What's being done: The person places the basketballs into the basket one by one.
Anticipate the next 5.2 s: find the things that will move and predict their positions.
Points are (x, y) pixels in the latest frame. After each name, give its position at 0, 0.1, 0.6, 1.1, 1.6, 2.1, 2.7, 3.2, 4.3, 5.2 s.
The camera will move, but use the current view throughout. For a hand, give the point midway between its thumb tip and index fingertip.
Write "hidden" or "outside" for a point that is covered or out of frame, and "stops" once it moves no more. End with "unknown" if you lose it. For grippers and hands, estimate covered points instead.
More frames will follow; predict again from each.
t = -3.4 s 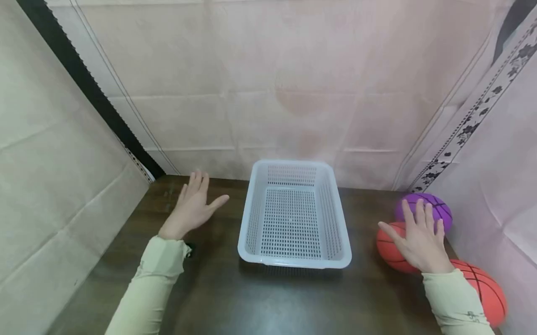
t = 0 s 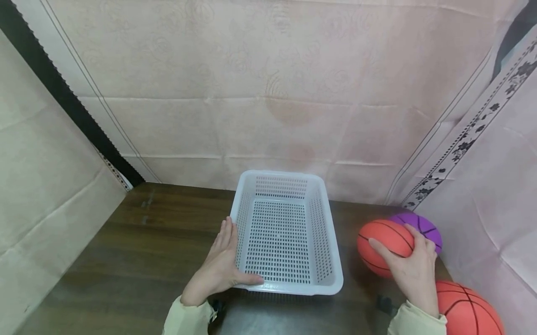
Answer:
small orange basketball: (386, 248) (384, 247) (376, 237) (359, 235) (340, 237) (322, 241) (309, 244) (303, 248) (296, 255) (294, 257)
right hand: (390, 232) (388, 230) (381, 222) (363, 223) (341, 228) (321, 232) (305, 236) (297, 240) (288, 246) (285, 250)

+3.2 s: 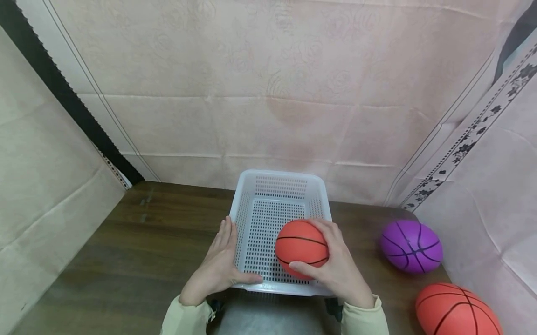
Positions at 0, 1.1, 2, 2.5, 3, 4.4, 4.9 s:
small orange basketball: (302, 248) (295, 256) stops
right hand: (297, 240) (287, 247) (284, 250) (284, 251) (292, 243) (394, 231) (396, 234)

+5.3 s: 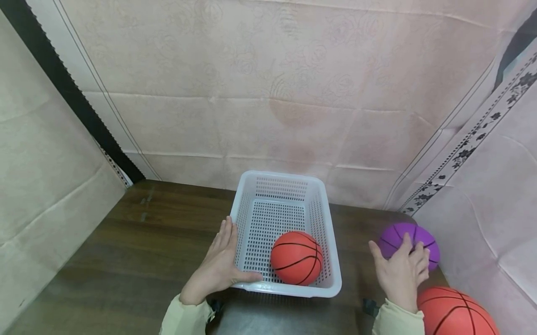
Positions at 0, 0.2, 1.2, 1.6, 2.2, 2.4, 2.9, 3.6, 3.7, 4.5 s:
purple basketball: (409, 248) (403, 247) (386, 254) (387, 260) (389, 261) (390, 256) (387, 239) (373, 229) (372, 229) (357, 225)
right hand: (390, 237) (391, 235) (385, 237) (382, 242) (386, 243) (389, 239) (392, 229) (380, 223) (377, 223) (363, 222)

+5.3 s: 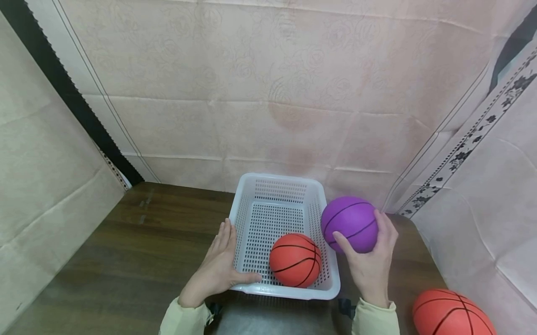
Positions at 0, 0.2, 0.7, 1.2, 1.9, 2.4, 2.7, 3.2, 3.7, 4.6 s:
purple basketball: (350, 225) (344, 225) (336, 225) (329, 224) (291, 215) stops
right hand: (354, 223) (349, 223) (340, 225) (336, 225) (334, 225) (337, 225) (349, 225) (388, 228) (433, 238) (443, 270)

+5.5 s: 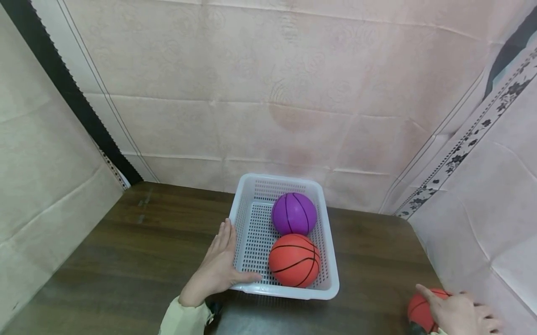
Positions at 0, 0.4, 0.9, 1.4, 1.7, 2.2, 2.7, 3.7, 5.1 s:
orange basketball: (445, 318) (443, 318) (440, 317) (440, 316) (439, 310) (431, 294) (413, 276) (388, 256) (339, 248)
right hand: (440, 294) (434, 295) (437, 300) (438, 296) (438, 288) (431, 270) (417, 253) (393, 238) (337, 235)

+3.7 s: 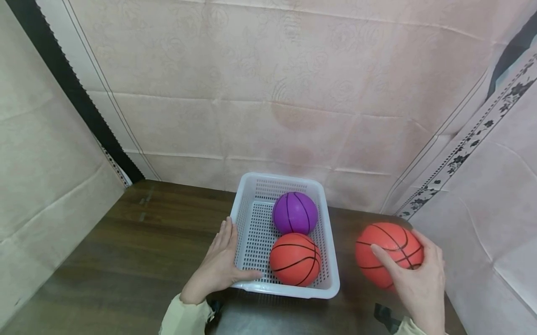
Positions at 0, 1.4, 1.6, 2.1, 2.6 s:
orange basketball: (389, 256) (341, 248) (335, 248) (317, 244) hidden
right hand: (394, 238) (338, 234) (332, 235) (321, 231) unknown

